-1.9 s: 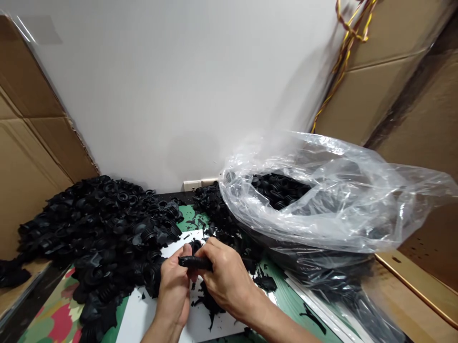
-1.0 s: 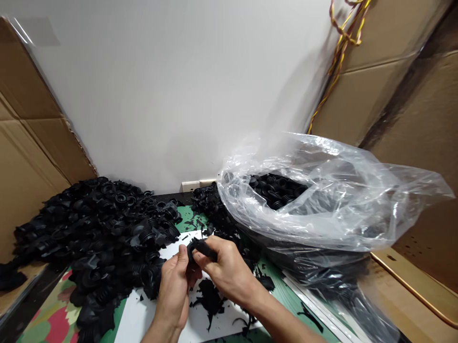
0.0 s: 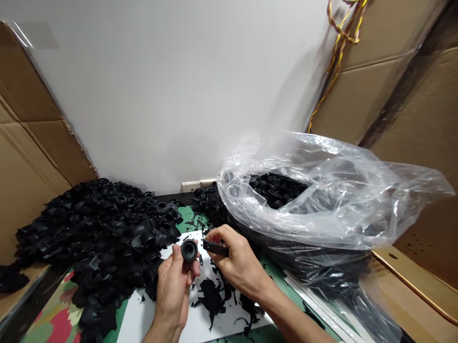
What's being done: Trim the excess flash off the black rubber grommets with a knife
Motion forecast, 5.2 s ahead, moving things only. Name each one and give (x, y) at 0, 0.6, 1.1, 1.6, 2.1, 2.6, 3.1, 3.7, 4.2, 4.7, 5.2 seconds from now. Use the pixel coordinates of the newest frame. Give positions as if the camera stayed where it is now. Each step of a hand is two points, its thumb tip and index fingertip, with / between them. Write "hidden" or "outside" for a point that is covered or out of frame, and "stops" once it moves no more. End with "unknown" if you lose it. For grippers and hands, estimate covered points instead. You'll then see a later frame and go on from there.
black-handled trimming knife: (218, 251) (196, 269) (229, 235) (203, 260) (203, 254) (210, 252) (192, 276) (227, 237) (224, 240) (222, 242) (222, 244)
left hand: (182, 242)/(196, 253) (194, 245)/(193, 260) (184, 240)/(199, 247) (186, 244)/(189, 265) (187, 243)/(193, 259) (185, 242)/(193, 247) (194, 245)/(194, 244) (182, 239)/(199, 244) (187, 239)/(199, 246) stops
right hand: (214, 252)/(208, 250) (201, 269)/(196, 269) (223, 236)/(225, 243) (204, 264)/(194, 267) (215, 249)/(210, 250) (202, 254)/(204, 263) (202, 268)/(198, 267) (220, 236)/(225, 245) (216, 238)/(216, 245) (214, 242)/(213, 248) (212, 241)/(213, 249)

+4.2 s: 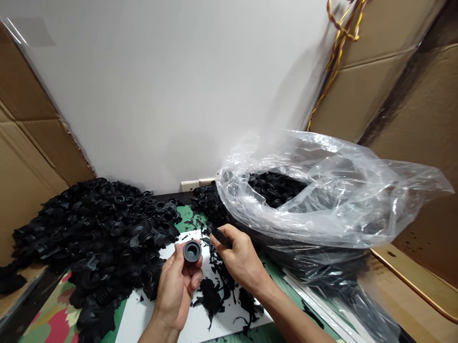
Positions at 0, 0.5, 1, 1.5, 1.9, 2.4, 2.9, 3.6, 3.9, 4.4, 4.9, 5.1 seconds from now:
black-handled trimming knife: (223, 239) (220, 242) (221, 243) (226, 239) (222, 240) (221, 241) (221, 245) (221, 245) (221, 245) (236, 231) (229, 237) (228, 240)
left hand: (185, 239)/(197, 246) (185, 239)/(199, 243) (186, 240)/(197, 245) (184, 240)/(197, 245) (186, 241)/(196, 243) (188, 242)/(196, 239) (203, 257)/(195, 238) (201, 257)/(196, 245) (197, 257)/(193, 248) (194, 258)/(192, 252) (194, 262)/(194, 254) (196, 263)/(195, 254)
right hand: (215, 237)/(214, 244) (212, 241)/(212, 248) (210, 241)/(212, 249) (212, 233)/(223, 248) (210, 238)/(219, 250) (208, 238)/(216, 250) (201, 248)/(208, 258) (200, 249)/(208, 262) (199, 251)/(210, 262) (225, 227)/(216, 233) (214, 244)/(212, 243) (207, 249)/(207, 245)

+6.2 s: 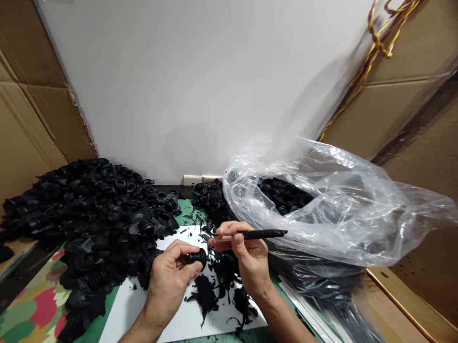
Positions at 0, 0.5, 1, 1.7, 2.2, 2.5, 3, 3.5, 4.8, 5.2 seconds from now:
black-handled trimming knife: (253, 235) (234, 246) (232, 247) (249, 235) (234, 248) (232, 243) (240, 234) (237, 228) (223, 242) (225, 240)
black ribbed rubber grommet: (197, 257) (193, 258) (193, 260) (197, 258) (194, 260) (195, 262) (196, 258) (194, 253) (197, 247) (196, 251)
left hand: (200, 261)/(200, 252) (201, 260)/(200, 255) (201, 260)/(202, 259) (199, 261)/(201, 257) (202, 259)/(202, 259) (195, 261)/(203, 260) (198, 260)/(201, 261) (198, 257)/(195, 248) (202, 257)/(194, 235) (201, 256)/(197, 241)
right hand: (235, 234)/(225, 236) (210, 254)/(208, 252) (208, 253)/(206, 258) (227, 237)/(222, 240) (210, 254)/(209, 256) (209, 248)/(208, 258) (220, 237)/(216, 246) (222, 233)/(216, 239) (202, 251)/(207, 253) (205, 248)/(212, 255)

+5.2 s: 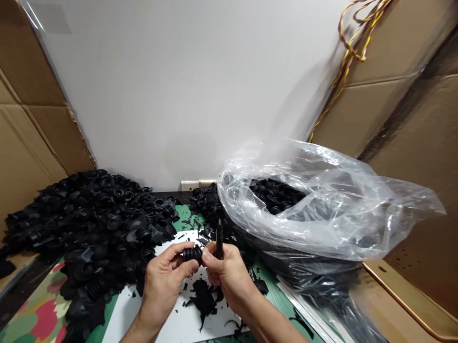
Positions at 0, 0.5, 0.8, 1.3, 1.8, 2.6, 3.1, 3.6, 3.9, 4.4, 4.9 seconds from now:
black-handled trimming knife: (220, 243) (220, 241) (216, 241) (240, 235) (233, 240) (242, 234) (232, 244) (228, 245) (252, 249) (242, 237) (225, 250)
black ribbed rubber grommet: (192, 255) (194, 255) (192, 256) (190, 260) (192, 261) (195, 264) (192, 262) (194, 263) (198, 270) (195, 265) (192, 267)
left hand: (198, 260)/(194, 246) (197, 259)/(194, 247) (198, 259)/(193, 251) (193, 259)/(191, 255) (198, 262)/(194, 257) (201, 265)/(197, 258) (199, 265)/(196, 258) (200, 267)/(196, 259) (204, 271)/(200, 266) (201, 269)/(198, 261) (201, 270)/(198, 262)
right hand: (199, 251)/(208, 258) (202, 250)/(212, 258) (202, 245)/(204, 259) (224, 235)/(221, 245) (207, 248)/(211, 248) (223, 235)/(222, 238) (208, 252)/(208, 249) (205, 254)/(206, 254) (224, 242)/(219, 245) (221, 242)/(218, 243) (205, 258)/(205, 258)

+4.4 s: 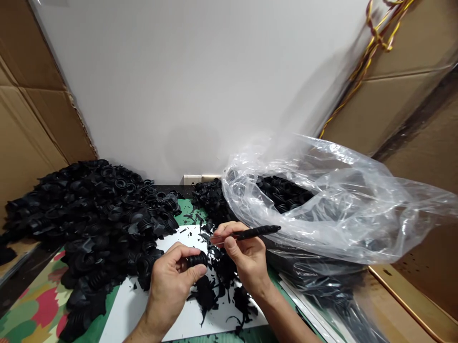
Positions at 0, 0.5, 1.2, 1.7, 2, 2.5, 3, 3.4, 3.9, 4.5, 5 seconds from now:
black-handled trimming knife: (248, 234) (230, 246) (249, 226) (218, 233) (218, 235) (217, 232) (216, 234) (212, 234) (295, 181) (276, 226) (261, 233)
black ribbed rubber grommet: (198, 260) (194, 262) (199, 262) (193, 256) (201, 251) (201, 250) (198, 253) (192, 252) (278, 174) hidden hidden
left hand: (204, 264)/(200, 256) (203, 265)/(200, 257) (206, 266)/(202, 259) (201, 261)/(196, 249) (203, 265)/(196, 240) (203, 258)/(197, 241) (197, 245)/(197, 239) (188, 240)/(193, 237) (200, 252)/(198, 244) (236, 264)/(234, 269) (210, 246)/(203, 255)
right hand: (227, 238)/(222, 239) (209, 253)/(208, 253) (231, 227)/(228, 228) (208, 244)/(205, 246) (204, 242)/(213, 255) (206, 239)/(214, 252) (205, 242)/(210, 254) (199, 246)/(202, 257) (287, 183)/(280, 184) (270, 225)/(261, 233) (239, 233)/(238, 238)

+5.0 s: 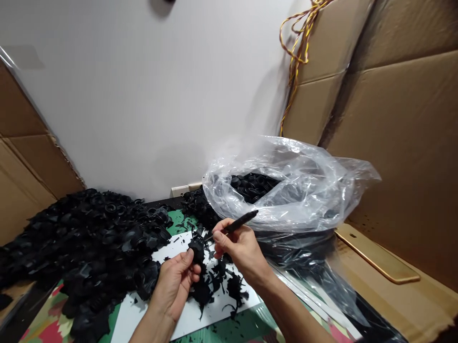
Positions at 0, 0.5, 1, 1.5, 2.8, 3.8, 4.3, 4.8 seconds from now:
black-handled trimming knife: (233, 227) (232, 232) (229, 244) (224, 248) (231, 243) (214, 252) (204, 248) (217, 222)
left hand: (199, 250)/(194, 259) (195, 253)/(195, 265) (199, 256)/(197, 264) (200, 257)/(197, 263) (202, 261)/(199, 261) (204, 266)/(205, 272) (199, 265)/(203, 274) (201, 261)/(198, 268)
right hand: (213, 230)/(217, 236) (209, 235)/(213, 239) (206, 247)/(208, 248) (209, 252)/(208, 260) (209, 247)/(210, 244) (205, 257)/(209, 265) (205, 254)/(207, 258) (211, 227)/(215, 234)

